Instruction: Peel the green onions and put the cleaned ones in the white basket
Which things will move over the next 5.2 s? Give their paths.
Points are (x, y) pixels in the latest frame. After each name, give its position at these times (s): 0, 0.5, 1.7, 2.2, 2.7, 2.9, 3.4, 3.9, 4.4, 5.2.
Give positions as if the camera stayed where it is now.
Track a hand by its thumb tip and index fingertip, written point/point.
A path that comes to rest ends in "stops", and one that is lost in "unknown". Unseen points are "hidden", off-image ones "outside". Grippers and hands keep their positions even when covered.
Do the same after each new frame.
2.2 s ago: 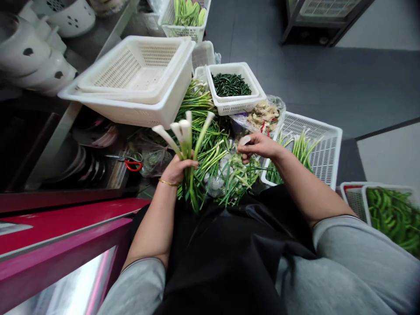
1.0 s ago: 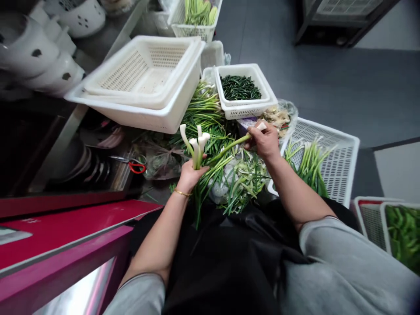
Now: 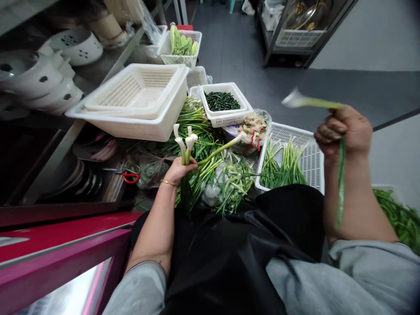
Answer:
thick bunch of green onions: (186, 157) (194, 160) (178, 158) (177, 156) (203, 164) (197, 161) (198, 160) (199, 159) (205, 167) (174, 161)
left hand: (199, 166)/(197, 166) (208, 168)/(207, 162) (188, 162)/(190, 159) (189, 159)/(189, 160) (213, 173)/(211, 172) (209, 172)/(205, 171) (203, 170)/(201, 167) (206, 171)/(205, 169) (214, 179)/(212, 174) (190, 166)/(190, 167)

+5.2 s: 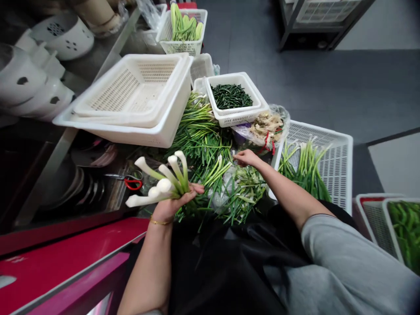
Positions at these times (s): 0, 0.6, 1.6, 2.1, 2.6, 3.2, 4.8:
thick bunch of green onions: (176, 186) (180, 178) (233, 207) (220, 202) (226, 223) (173, 186) (201, 204)
left hand: (196, 193)/(196, 191) (194, 182)/(196, 179) (251, 220)/(243, 209) (237, 217)/(230, 212) (238, 233)/(236, 210) (187, 197)/(188, 195) (217, 215)/(210, 207)
right hand: (234, 158)/(235, 162) (223, 161)/(224, 159) (243, 207)/(252, 214) (393, 251)/(379, 254) (234, 211)/(240, 209) (218, 166)/(220, 167) (377, 156)/(370, 161)

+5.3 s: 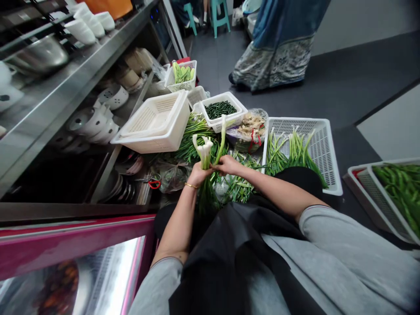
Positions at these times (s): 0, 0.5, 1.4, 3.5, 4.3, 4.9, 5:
thick bunch of green onions: (205, 162) (194, 169) (201, 172) hidden (290, 150) stops
small bunch of green onions: hidden hidden hidden (216, 170) (202, 158) (198, 175) (186, 171)
left hand: (215, 171)/(211, 168) (205, 176)/(203, 174) (210, 180)/(210, 179) (220, 165)/(219, 166) (208, 155)/(203, 160) (206, 170)/(208, 171) (198, 166)/(201, 166)
right hand: (208, 170)/(215, 171) (307, 105)/(305, 110) (224, 153)/(231, 156) unknown

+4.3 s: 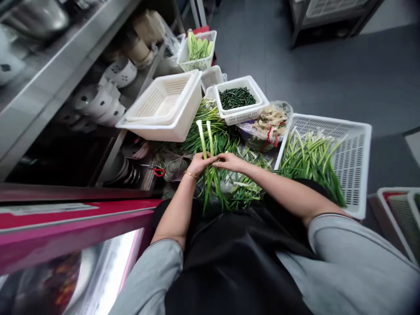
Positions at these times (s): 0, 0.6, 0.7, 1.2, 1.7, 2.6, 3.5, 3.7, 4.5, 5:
small bunch of green onions: (209, 159) (200, 184) (187, 181) (206, 182) (192, 178) (192, 176) (188, 169) (208, 178) (202, 182) (201, 172)
left hand: (216, 157)/(210, 161) (211, 178)/(213, 178) (202, 173)/(206, 172) (221, 177)/(222, 177) (199, 172)/(205, 174) (197, 167)/(199, 166) (206, 168)/(210, 161) (221, 177)/(220, 172) (212, 192)/(213, 190) (210, 172)/(215, 175)
right hand: (216, 164)/(216, 162) (250, 178)/(246, 180) (296, 166)/(290, 163) (233, 181)/(229, 179) unknown

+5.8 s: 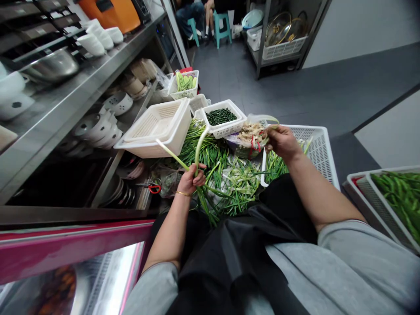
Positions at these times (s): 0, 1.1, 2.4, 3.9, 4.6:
small bunch of green onions: (194, 172) (181, 163) (196, 179) (213, 177) (186, 168)
left hand: (196, 163)/(207, 167) (190, 162)/(193, 167) (209, 180)/(212, 186) (220, 178)/(228, 178) (187, 165)/(185, 161)
right hand: (257, 137)/(256, 142) (211, 168)/(212, 169) (266, 137)/(264, 139) (223, 167)/(224, 169) (223, 163)/(223, 161)

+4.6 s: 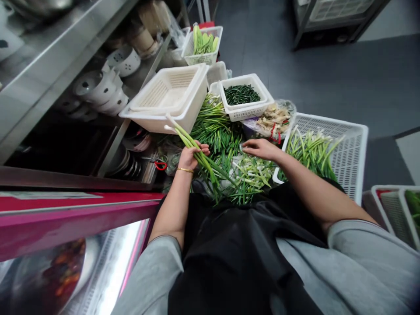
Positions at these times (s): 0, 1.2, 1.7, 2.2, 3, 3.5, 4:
small bunch of green onions: (199, 154) (195, 146) (196, 148) (178, 156) (186, 148) (205, 152) (218, 169)
handful of unpeeled green onions: hidden (226, 139) (220, 149) (211, 163) (210, 147) hidden hidden
long leafy green onion: hidden hidden hidden hidden (223, 161) (224, 160) (233, 163)
left hand: (201, 151)/(199, 146) (201, 145)/(205, 145) (205, 148)/(207, 151) (187, 153)/(188, 151) (195, 149)/(198, 152) (217, 154)/(217, 153) (235, 178)/(232, 178)
right hand: (241, 155)/(241, 151) (234, 141)/(238, 143) unknown

